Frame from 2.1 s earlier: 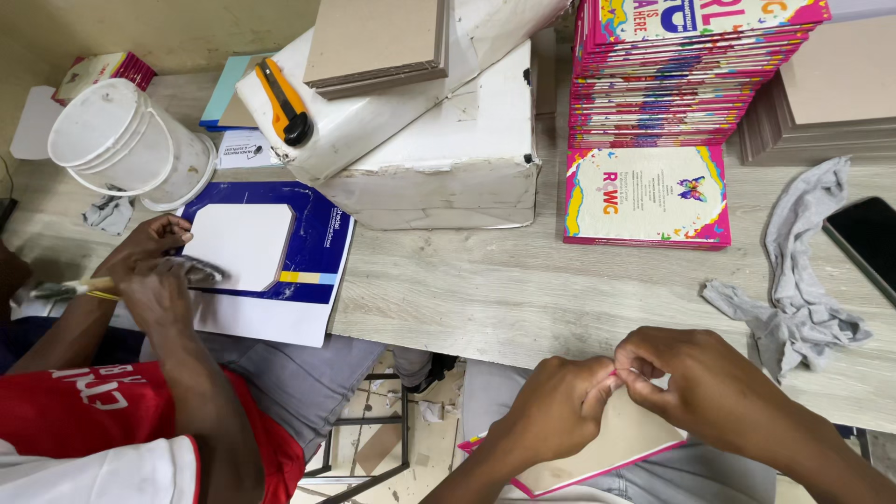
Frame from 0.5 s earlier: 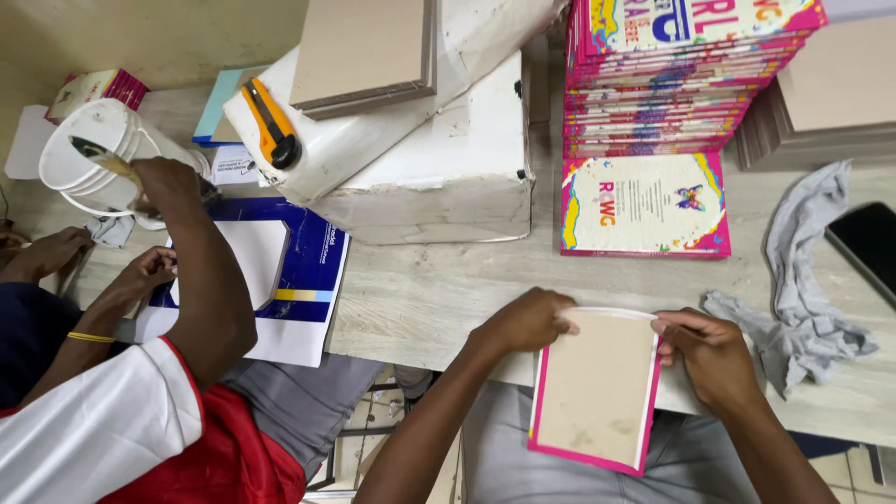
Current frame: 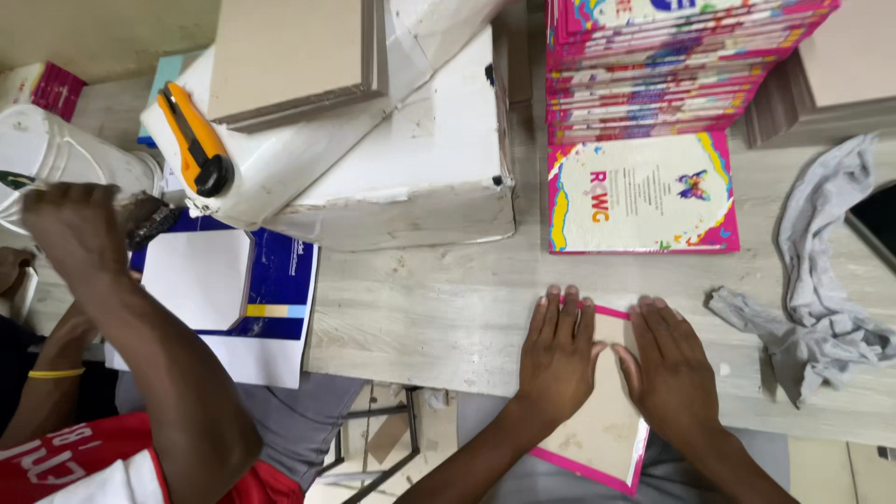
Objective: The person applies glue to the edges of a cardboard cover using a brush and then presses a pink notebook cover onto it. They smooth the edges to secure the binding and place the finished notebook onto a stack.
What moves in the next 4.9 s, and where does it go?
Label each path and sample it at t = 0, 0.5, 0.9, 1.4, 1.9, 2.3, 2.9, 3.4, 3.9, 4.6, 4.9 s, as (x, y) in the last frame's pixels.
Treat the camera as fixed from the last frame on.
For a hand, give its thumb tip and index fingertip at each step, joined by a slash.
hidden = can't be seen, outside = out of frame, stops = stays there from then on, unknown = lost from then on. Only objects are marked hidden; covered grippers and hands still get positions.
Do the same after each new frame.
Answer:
pink-edged cardboard cover: (599, 399) (565, 400) (563, 398) (558, 394) (558, 393) (558, 400) (560, 419) (559, 355) (562, 356) (594, 426) (571, 384)
grey cloth rag: (812, 287) (812, 287) (738, 244) (729, 248) (733, 246) (750, 285) (791, 307) stops
left hand: (606, 341)/(589, 301) (594, 364)/(610, 338) (593, 362)/(594, 342) (591, 358)/(581, 349) (591, 354)/(578, 360) (575, 357)/(581, 354) (451, 399)/(470, 425) (433, 375)/(462, 336) (450, 353)/(487, 344) (496, 349)/(469, 394) (457, 330)/(453, 381)
right hand: (615, 346)/(632, 308) (685, 393)/(681, 356) (602, 318)/(596, 324) (587, 311)/(585, 311) (594, 304)/(580, 309) (691, 412)/(670, 392) (599, 337)/(594, 323) (650, 335)/(635, 332) (646, 350)/(636, 353) (700, 335)/(700, 391) (666, 395)/(682, 465)

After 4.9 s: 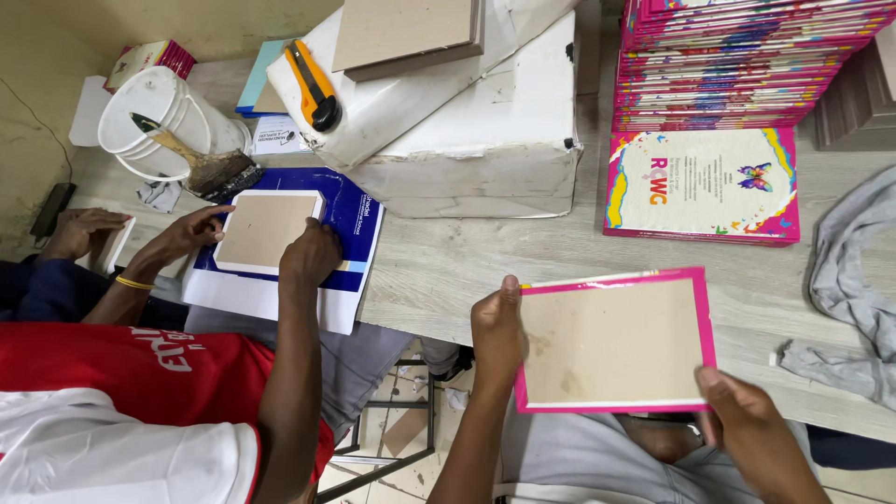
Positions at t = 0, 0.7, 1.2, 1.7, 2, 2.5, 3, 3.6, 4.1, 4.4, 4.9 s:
pink-edged cardboard cover: (612, 342) (651, 339) (636, 331) (625, 330) (666, 354) (654, 391) (659, 397) (665, 335) (696, 194) (695, 239) (669, 305)
small stack of pink covers: (701, 185) (701, 185) (701, 185) (701, 185) (701, 185) (701, 185) (701, 185) (701, 185) (694, 182) (691, 223) (680, 278)
left hand: (510, 278)/(500, 324) (568, 363)/(563, 375) (546, 367)/(541, 387) (541, 363)/(551, 380) (557, 344)/(559, 313) (555, 407)/(579, 370) (587, 412)/(588, 384) (573, 281)/(590, 298) (629, 162)/(617, 175) (651, 179)/(645, 193) (592, 291)/(586, 241)
right hand: (706, 366)/(715, 437) (746, 382)/(752, 423) (744, 403)/(715, 431) (709, 392)/(719, 436) (709, 381)/(715, 386) (726, 468)/(701, 405) (800, 472)/(747, 422) (766, 355)/(732, 376) (787, 173)/(784, 205) (790, 229)/(776, 260) (761, 311)/(748, 299)

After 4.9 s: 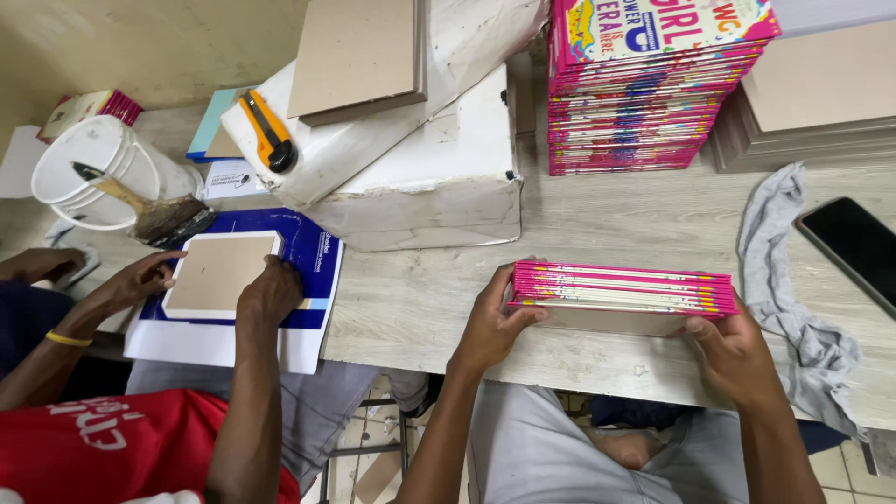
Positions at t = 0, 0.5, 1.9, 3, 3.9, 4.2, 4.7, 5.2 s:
pink-edged cardboard cover: (616, 316) (607, 331) (614, 332) (608, 338) (613, 342) (638, 398) (635, 392) (630, 393)
small stack of pink covers: (622, 291) (611, 309) (615, 311) (607, 316) (617, 322) (637, 377) stops
left hand: (547, 309)/(537, 265) (518, 317)/(520, 254) (558, 325)/(542, 288) (587, 337)/(562, 281) (552, 343)/(533, 314) (560, 399)/(539, 345) (553, 396)/(543, 346) (552, 397)/(539, 349)
right hand: (693, 314)/(681, 305) (711, 337)/(693, 273) (696, 319)/(691, 286) (649, 339)/(643, 281) (695, 355)/(682, 319) (718, 403)/(701, 354) (720, 406)/(700, 355) (715, 412)/(699, 355)

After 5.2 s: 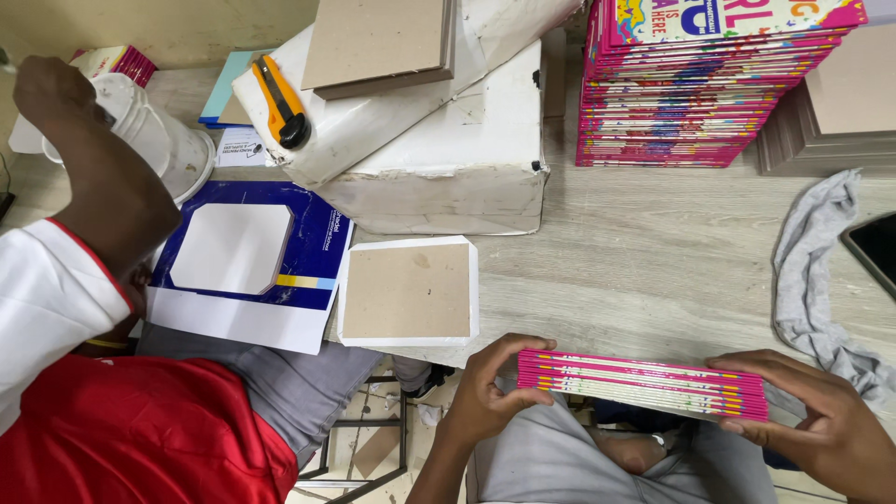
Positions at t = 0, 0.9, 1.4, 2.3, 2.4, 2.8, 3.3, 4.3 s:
pink-edged cardboard cover: (637, 400) (621, 367) (648, 226) (654, 199) stops
small stack of pink covers: (641, 384) (626, 341) (646, 242) (653, 210) stops
cardboard cover with white and pink flaps: (407, 291) (407, 291) (407, 291) (407, 291) (407, 291) (405, 297) (412, 345) (602, 379)
left hand: (556, 399)/(546, 348) (545, 375)/(543, 343) (573, 219)/(578, 226) (578, 238)/(561, 222) (556, 312)/(557, 295) (369, 330)/(359, 358) (374, 386)/(345, 377) (554, 323)/(558, 300)
right hand: (725, 427)/(714, 366) (690, 396)/(688, 392) (722, 256)/(722, 259) (748, 217)/(758, 261) (747, 230)/(743, 272) (757, 282)/(754, 278) (729, 300)/(725, 288) (662, 365)/(661, 349)

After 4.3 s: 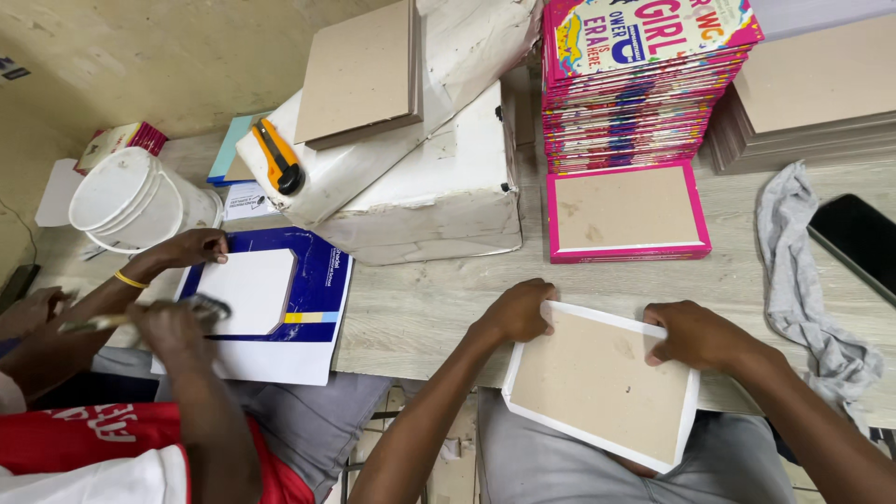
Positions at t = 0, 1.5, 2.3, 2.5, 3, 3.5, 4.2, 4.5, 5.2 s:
grey cloth rag: (798, 294) (673, 226) (702, 236) (671, 220) (691, 217) (700, 228) (784, 267) stops
cardboard cover with white and pink flaps: (602, 382) (585, 351) (585, 357) (583, 354) (589, 356) (587, 350) (593, 370) (596, 375) (536, 361)
left hand: (550, 332)/(551, 310) (590, 349)/(604, 324) (604, 345)/(586, 304) (602, 346)/(584, 307) (602, 347)/(580, 316) (598, 340)/(591, 306) (587, 350)/(591, 327) (530, 395)/(539, 434) (501, 348)/(512, 353)
right hand: (654, 360)/(651, 345) (684, 360)/(677, 364) (694, 377)/(661, 361) (632, 334)/(620, 336) (606, 320)/(601, 325) (627, 327)/(611, 334) (747, 351)/(743, 317) (724, 339)/(731, 321) (737, 300)/(757, 344)

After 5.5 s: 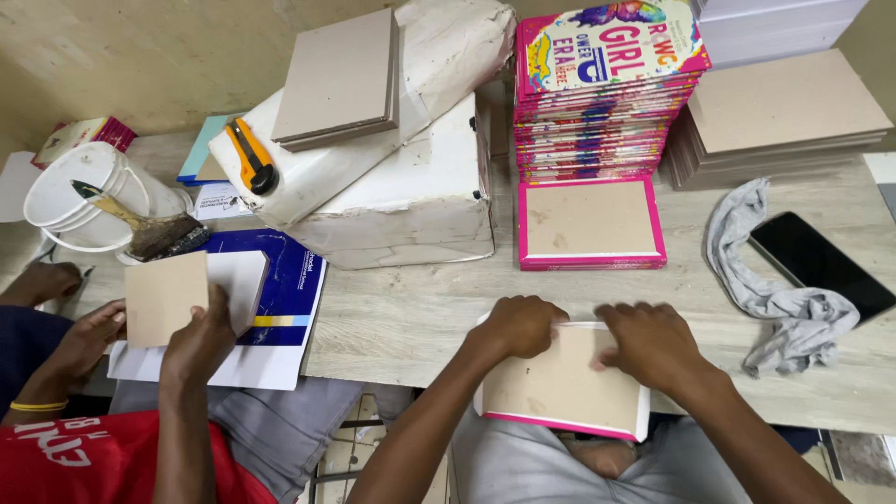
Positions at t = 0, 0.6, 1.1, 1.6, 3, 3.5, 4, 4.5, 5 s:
grey cloth rag: (753, 283) (753, 283) (747, 285) (669, 253) (646, 233) (689, 271) (742, 299) stops
cardboard cover with white and pink flaps: (564, 375) (585, 363) (576, 377) (570, 370) (572, 369) (571, 375) (579, 379) (584, 382) (609, 423)
left hand: (552, 335)/(567, 324) (543, 315)/(543, 298) (580, 358)/(604, 339) (573, 352)/(587, 345) (587, 354)/(564, 326) (589, 358)/(560, 331) (552, 367)/(553, 361) (572, 427)/(566, 451) (559, 348)/(557, 369)
right hand: (607, 356)/(599, 316) (632, 359)/(645, 319) (758, 371)/(764, 354) (668, 382)/(655, 388) (561, 311)/(564, 317) (673, 395)/(644, 382) (727, 380)/(727, 376) (569, 305)/(563, 319) (577, 357)/(576, 376)

